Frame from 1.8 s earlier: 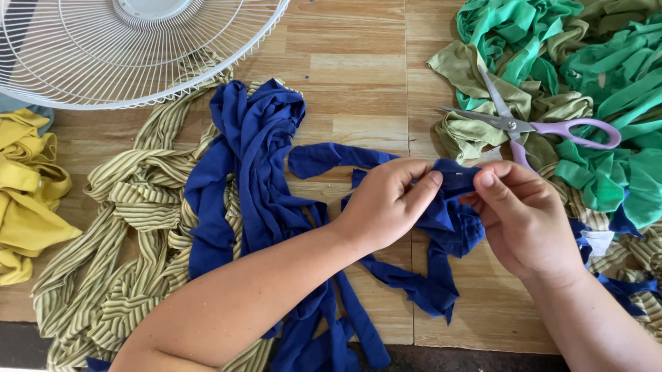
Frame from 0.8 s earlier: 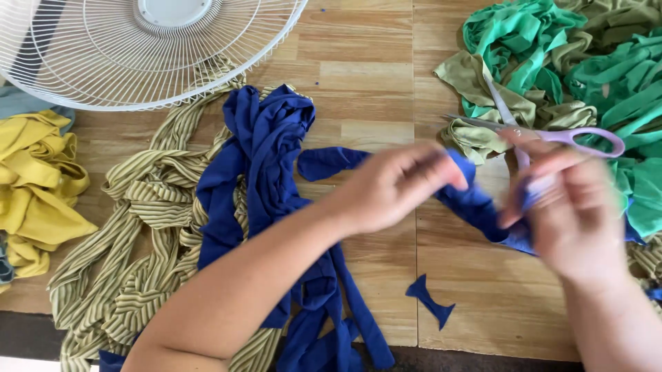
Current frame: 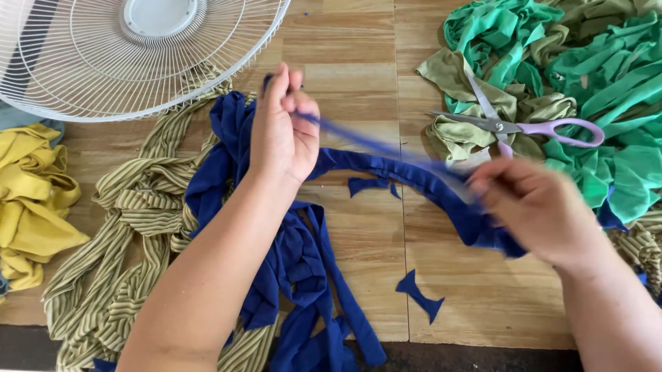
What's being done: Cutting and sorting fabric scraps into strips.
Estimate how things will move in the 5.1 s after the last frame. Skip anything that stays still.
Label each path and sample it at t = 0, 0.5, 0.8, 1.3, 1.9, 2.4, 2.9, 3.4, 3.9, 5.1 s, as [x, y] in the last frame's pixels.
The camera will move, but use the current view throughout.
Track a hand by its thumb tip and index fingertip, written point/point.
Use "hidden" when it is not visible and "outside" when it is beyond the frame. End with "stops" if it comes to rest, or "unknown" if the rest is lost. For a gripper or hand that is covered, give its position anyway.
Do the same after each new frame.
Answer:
blue fabric strip: [440, 189] [471, 221] [461, 224] [458, 220] [457, 223] [460, 224] [461, 220] [460, 223] [444, 217] [440, 218]
left hand: [278, 70]/[290, 73] [436, 192]/[446, 204] [438, 220]/[430, 217] [431, 204]/[440, 182] [432, 197]/[432, 188] [451, 209]/[446, 201] [440, 204]/[440, 193] [442, 202]/[439, 191] [433, 194]/[433, 186] [441, 202]/[440, 181]
right hand: [488, 183]/[483, 177] [489, 192]/[465, 170] [466, 209]/[442, 179] [463, 193]/[456, 188] [463, 189]/[460, 183] [463, 191]/[465, 186] [469, 196]/[463, 188] [465, 185]/[456, 186] [454, 194]/[452, 192] [461, 189]/[452, 183]

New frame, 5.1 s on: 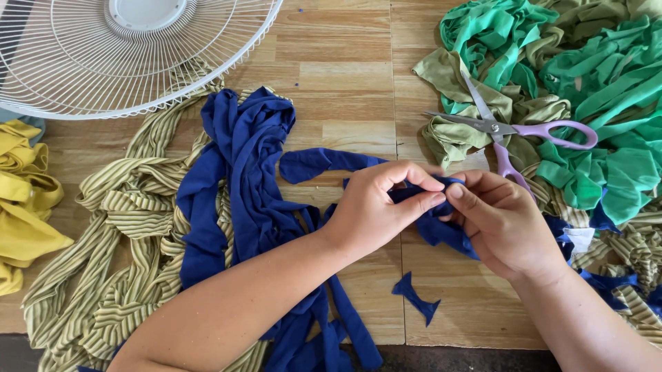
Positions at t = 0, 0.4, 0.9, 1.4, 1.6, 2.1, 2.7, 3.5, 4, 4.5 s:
blue fabric strip: [438, 219] [437, 221] [439, 221] [433, 201] [433, 212] [434, 205] [436, 194] [442, 201] [433, 203] [440, 200]
left hand: [439, 203]/[438, 182] [428, 196]/[430, 188] [430, 200]/[433, 188] [414, 164]/[412, 156] [422, 184]/[426, 172] [424, 190]/[427, 179] [422, 182]/[422, 174] [435, 202]/[433, 191] [433, 196]/[430, 183] [429, 192]/[428, 185]
right hand: [458, 190]/[449, 184] [445, 204]/[450, 198] [452, 200]/[451, 186] [558, 149]/[562, 135] [450, 207]/[452, 187] [481, 167]/[473, 131] [570, 128]/[567, 123] [550, 140]/[542, 128] [449, 207]/[437, 171] [511, 149]/[505, 139]

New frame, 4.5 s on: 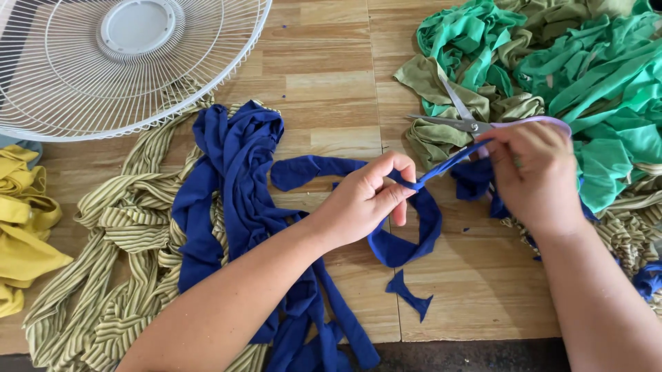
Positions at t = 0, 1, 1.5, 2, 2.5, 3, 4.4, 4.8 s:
blue fabric strip: [425, 199] [403, 178] [428, 186] [426, 183] [399, 216] [402, 200] [426, 199] [429, 204]
left hand: [413, 192]/[411, 185] [420, 191]/[398, 149] [424, 195]/[431, 199] [410, 189]/[419, 185] [420, 189]/[397, 202] [409, 152]/[390, 197] [430, 201]/[435, 183] [442, 206]/[449, 182]
right hand: [490, 146]/[482, 137] [479, 162]/[477, 148] [466, 180]/[462, 185] [506, 168]/[508, 195] [417, 213]/[405, 198] [411, 215]/[413, 238] [443, 204]/[437, 222] [444, 211]/[447, 229]

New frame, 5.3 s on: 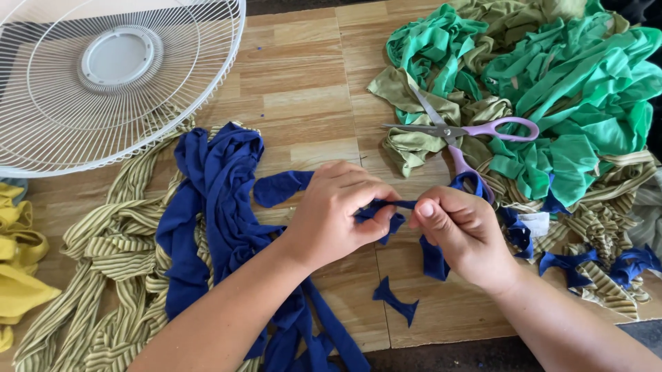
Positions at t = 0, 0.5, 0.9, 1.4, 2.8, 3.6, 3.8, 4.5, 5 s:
blue fabric strip: [395, 207] [288, 187] [236, 217] [231, 194] stops
purple-handled scissors: [452, 132] [452, 132] [452, 132] [452, 131] [461, 138] [472, 149] [509, 125] [540, 124] [456, 177]
olive green fabric strip: [413, 141] [413, 141] [413, 141] [413, 141] [413, 141] [413, 141] [413, 141] [451, 109] [440, 122]
bow-shaped blue fabric scrap: [395, 301] [395, 301] [395, 301] [395, 301] [395, 301] [399, 311] [405, 318] hidden hidden
left hand: [396, 207]/[395, 202] [183, 87]/[195, 56] [182, 64]/[171, 49] [329, 152]/[328, 135] [302, 262]/[318, 247] [388, 306]/[415, 259] [402, 306]/[429, 271] [440, 181]/[440, 166] [399, 207]/[427, 209]
right hand: [423, 205]/[418, 235] [362, 307]/[362, 304] [364, 307]/[334, 287] [456, 164]/[482, 124] [494, 149]/[501, 125] [465, 199]/[486, 127] [517, 170]/[537, 104] [531, 180]/[570, 123] [499, 121]/[476, 113]

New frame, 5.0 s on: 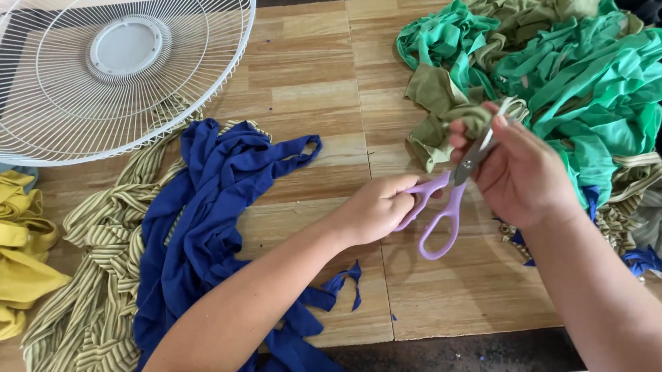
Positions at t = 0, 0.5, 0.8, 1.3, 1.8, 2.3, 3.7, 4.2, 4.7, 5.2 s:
purple-handled scissors: [463, 170] [447, 162] [428, 135] [433, 147] [339, 88] [334, 96] [315, 98] [373, 110] [448, 123] [516, 97]
olive green fabric strip: [450, 116] [474, 104] [460, 112] [420, 119] [400, 142] [400, 142] [400, 142] [400, 142] [400, 142] [397, 158]
small blue fabric offcuts: [349, 279] [349, 279] [349, 279] [349, 279] [349, 279] [500, 217] hidden hidden hidden hidden
left hand: [406, 200]/[434, 203] [404, 187]/[412, 192] [408, 184]/[406, 175] [414, 196]/[403, 185] [336, 137]/[338, 132] [327, 142]/[329, 138] [313, 135]/[326, 151] [420, 164]/[391, 152] [459, 221]/[437, 155] [358, 151]/[359, 145]
right hand: [509, 115]/[486, 107] [545, 84]/[540, 71] [511, 118]/[488, 103] [506, 118]/[442, 117] [376, 265]/[361, 239] [477, 219]/[490, 202] [458, 129]/[449, 111] [417, 175]/[418, 158] [429, 191]/[422, 170] [476, 153]/[476, 143]

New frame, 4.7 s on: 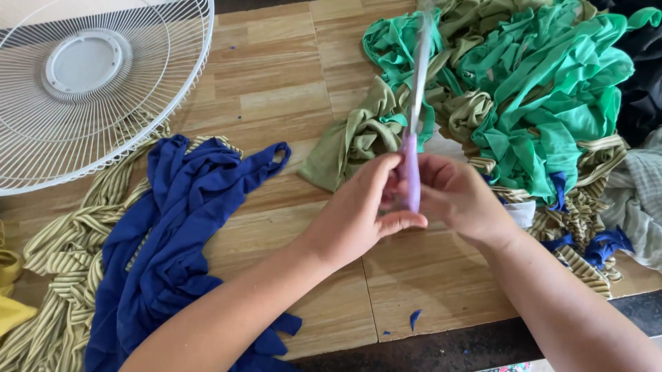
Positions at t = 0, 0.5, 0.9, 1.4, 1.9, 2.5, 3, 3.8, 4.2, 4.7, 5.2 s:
purple-handled scissors: [413, 124] [478, 93] [464, 93] [472, 90] [487, 88] [539, 81] [575, 86] [574, 84] [578, 98] [590, 141] [570, 107]
olive green fabric strip: [360, 143] [366, 162] [325, 129] [402, 162] [406, 200] [396, 155] [433, 176] [460, 175] [438, 143] [439, 135] [395, 118]
left hand: [430, 221]/[404, 156] [328, 158]/[328, 152] [268, 88]/[322, 79] [393, 188]/[382, 135] [382, 183]/[371, 150] [335, 152]/[335, 152] [414, 251]/[410, 246] [391, 192]/[395, 191] [322, 137]/[325, 125] [291, 136]/[298, 133] [205, 90]/[236, 102]
right hand: [402, 192]/[394, 171] [444, 151]/[445, 140] [421, 161]/[422, 142] [437, 165]/[440, 152] [450, 160]/[449, 145] [489, 144]/[485, 128] [511, 141]/[506, 126] [578, 142]/[535, 122] [578, 131]/[552, 113] [590, 108]/[571, 101] [546, 123]/[534, 115]

